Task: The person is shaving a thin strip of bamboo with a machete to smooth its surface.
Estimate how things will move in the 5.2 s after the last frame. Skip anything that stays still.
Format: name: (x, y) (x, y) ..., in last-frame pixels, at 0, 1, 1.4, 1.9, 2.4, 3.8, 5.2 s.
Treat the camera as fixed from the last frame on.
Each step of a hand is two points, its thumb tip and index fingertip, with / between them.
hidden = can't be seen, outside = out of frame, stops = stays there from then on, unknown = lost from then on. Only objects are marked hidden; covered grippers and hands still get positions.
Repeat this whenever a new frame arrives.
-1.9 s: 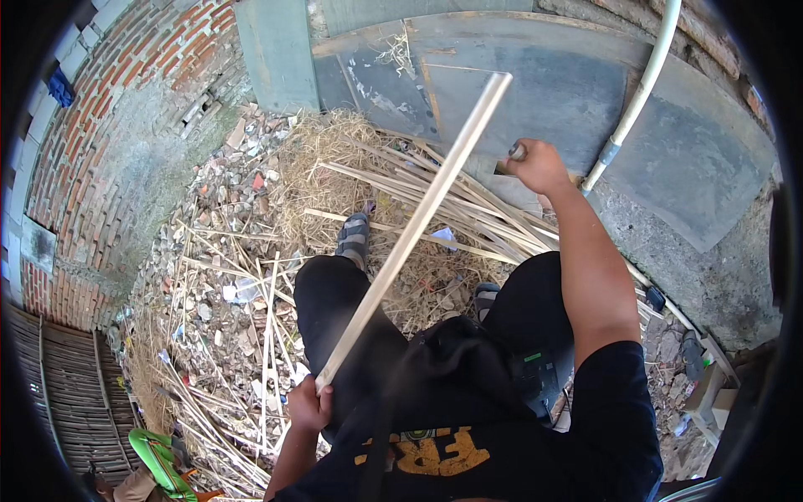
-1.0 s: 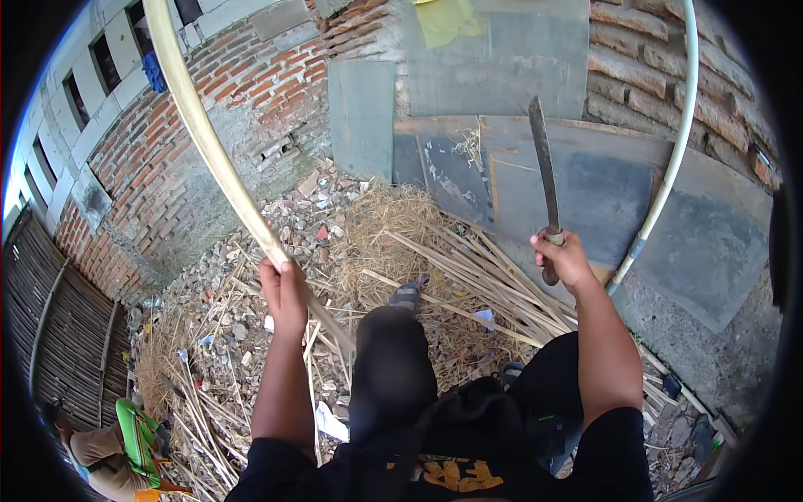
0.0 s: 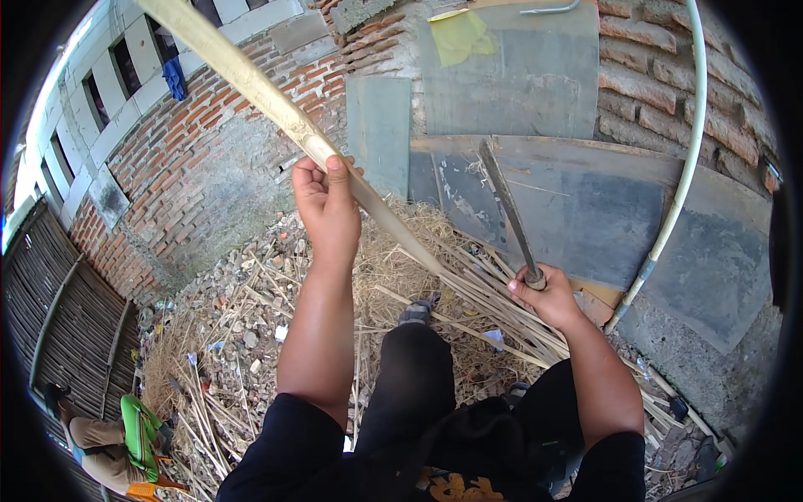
long bamboo strip: (314, 144) (404, 179) (373, 222) (472, 311) (498, 310) (455, 329) (455, 303)
machete: (511, 213) (502, 224) (489, 264) (479, 300) (481, 303) (455, 301) (441, 293)
left hand: (332, 159)/(326, 156) (479, 255)/(474, 251) (468, 281)/(467, 278) (378, 355)/(368, 342) (380, 322)/(381, 290) (342, 438)/(329, 444) (348, 418)/(342, 436)
right hand: (509, 286)/(515, 287) (501, 295)/(508, 289) (498, 304)/(506, 291) (527, 309)/(524, 297) (540, 312)/(532, 305) (514, 318)/(509, 303) (492, 316)/(493, 309)

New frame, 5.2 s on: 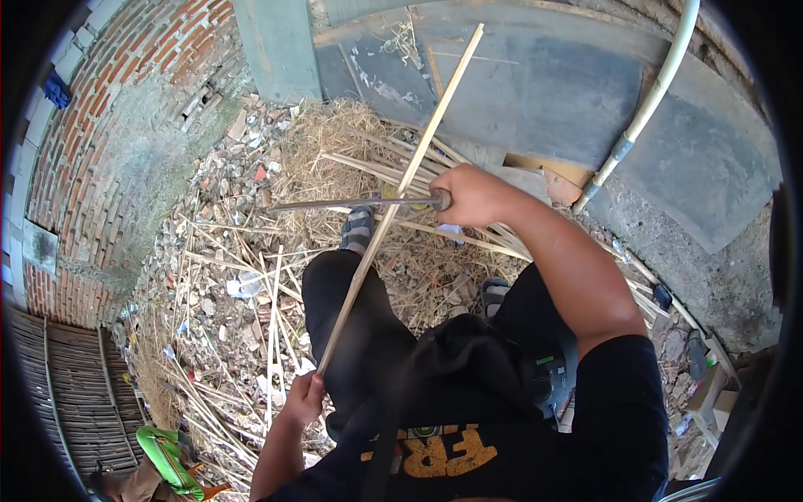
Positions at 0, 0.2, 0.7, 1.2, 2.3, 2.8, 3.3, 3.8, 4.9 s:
machete: (374, 202) (375, 245) (379, 160) (374, 183) (385, 223) (387, 211) (401, 149) (402, 147) (403, 174)
left hand: (319, 375)/(323, 392) (321, 380)/(321, 392) (324, 374)/(323, 386) (320, 373)/(320, 386) (325, 378)/(322, 389) (319, 395)/(323, 410) (331, 391)/(332, 399) (322, 393)/(329, 408) (323, 396)/(325, 410)
right hand: (444, 217)/(444, 207) (450, 228)/(446, 219) (448, 198)/(445, 186) (450, 204)/(447, 195) (463, 203)/(456, 193) (467, 203)/(461, 196) (471, 196)/(470, 187) (473, 175)/(473, 167) (478, 185)/(473, 172)

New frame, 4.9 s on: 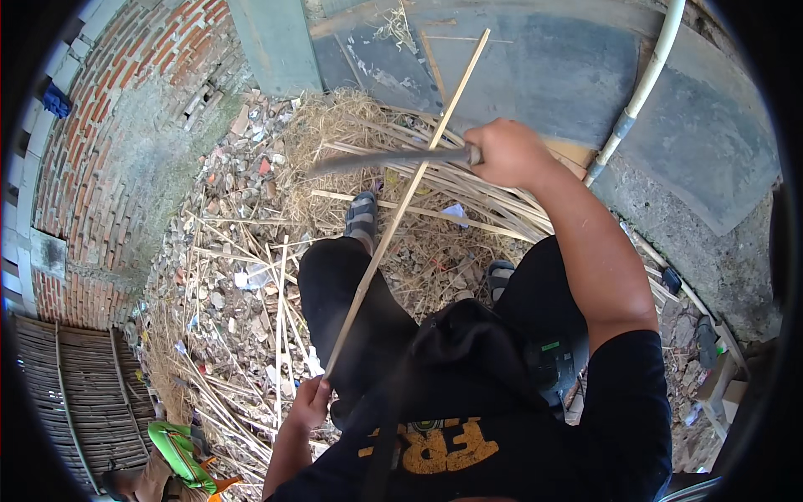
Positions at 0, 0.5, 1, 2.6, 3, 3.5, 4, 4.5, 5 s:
long bamboo strip: (404, 203) (409, 210) (406, 201) (417, 188) (422, 187) (404, 205) (390, 212) (409, 217) (391, 215)
machete: (404, 157) (394, 185) (397, 171) (501, 49) (478, 45) (410, 84) (396, 180) (398, 178) (400, 147)
left hand: (327, 381)/(330, 395) (327, 381)/(330, 392) (326, 379)/(330, 390) (326, 378)/(328, 387) (349, 356)/(326, 339) (343, 366)/(319, 357) (330, 360)/(323, 372) (333, 360)/(325, 369) (333, 356)/(327, 364)
right hand: (481, 166)/(476, 153) (476, 176)/(467, 161) (482, 172)/(474, 158) (475, 119)/(475, 117) (466, 133)/(470, 131) (451, 160)/(461, 156) (465, 186)/(467, 172) (471, 184)/(476, 170) (473, 171)/(468, 161)

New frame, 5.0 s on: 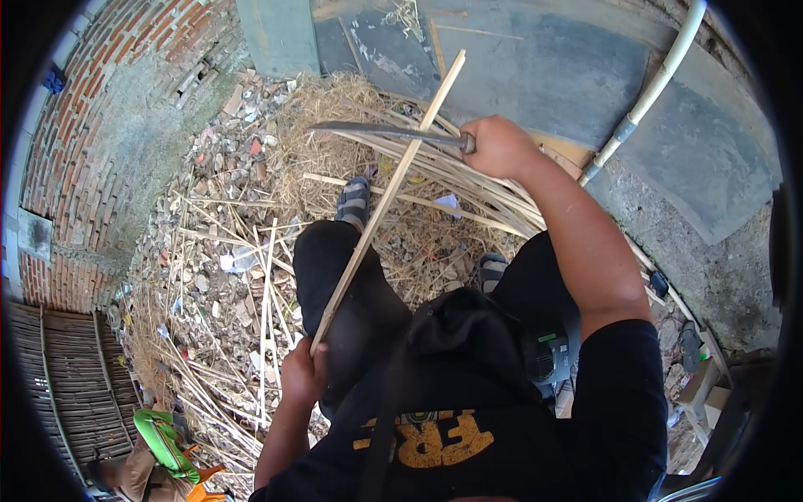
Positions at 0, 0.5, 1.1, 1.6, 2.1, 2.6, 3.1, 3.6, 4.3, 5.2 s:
long bamboo strip: (385, 201) (388, 197) (393, 202) (395, 202) (400, 203) (393, 194) (403, 194) (410, 199) (397, 197) (397, 206)
machete: (399, 132) (405, 123) (398, 155) (391, 168) (422, 123) (419, 100) (404, 144) (431, 115) (426, 98) (439, 94)
right hand: (472, 160)/(467, 150) (481, 154)/(476, 145) (482, 163)/(476, 154) (475, 170)/(470, 159) (489, 157)/(484, 147) (491, 142)/(489, 133) (492, 154)/(484, 146) (501, 141)/(499, 134) (500, 135)/(495, 128) (507, 136)/(503, 128)

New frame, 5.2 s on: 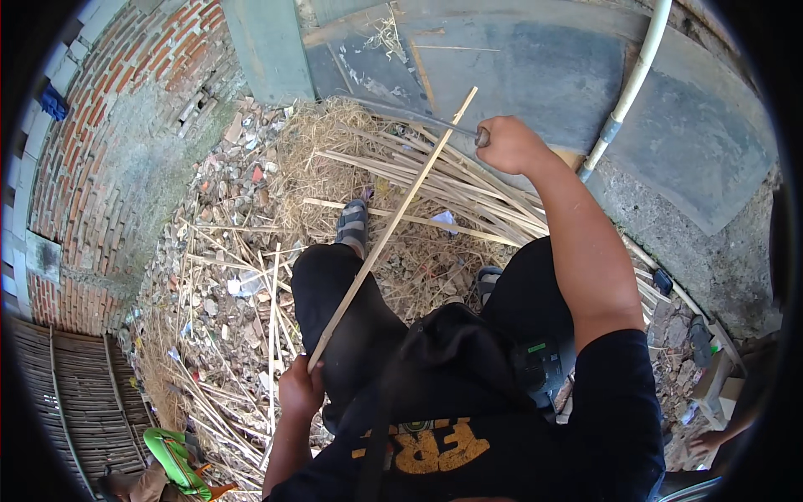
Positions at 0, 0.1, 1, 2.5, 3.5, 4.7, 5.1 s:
long bamboo strip: (390, 227) (390, 228) (385, 219) (369, 210) (376, 216) (377, 211) (374, 209)
machete: (420, 117) (410, 138) (407, 135) (376, 184) (354, 243) (359, 222) (363, 213)
left hand: (319, 363)/(309, 369) (319, 363)/(309, 369) (319, 363)/(312, 368) (325, 353)/(323, 363) (327, 351)/(323, 363) stops
right hand: (489, 151)/(485, 144) (482, 162)/(478, 154) (482, 156)/(476, 146) (445, 192)/(448, 178) (426, 227)/(423, 218) (432, 208)/(427, 197) (442, 205)/(434, 194)

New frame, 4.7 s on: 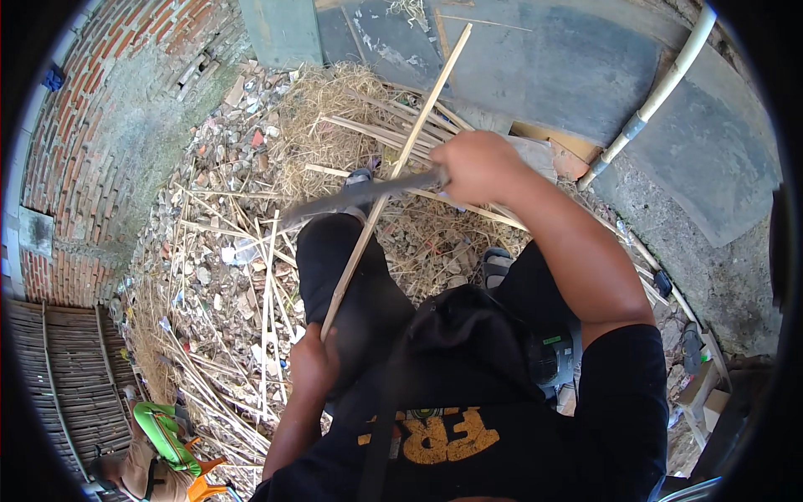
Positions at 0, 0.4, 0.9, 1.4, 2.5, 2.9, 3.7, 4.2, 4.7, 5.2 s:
machete: (374, 191) (380, 182) (370, 192) (366, 198) (385, 139) (369, 212) (391, 131) (401, 100) (390, 174) (382, 196)
right hand: (454, 183)/(449, 170) (467, 181)/(458, 168) (449, 183)/(447, 168) (446, 188)/(441, 177) (462, 167)/(455, 157) (451, 191)/(444, 181) (475, 150)/(468, 140) (472, 139)/(471, 127) (468, 172)/(464, 158) (459, 177)/(462, 164)

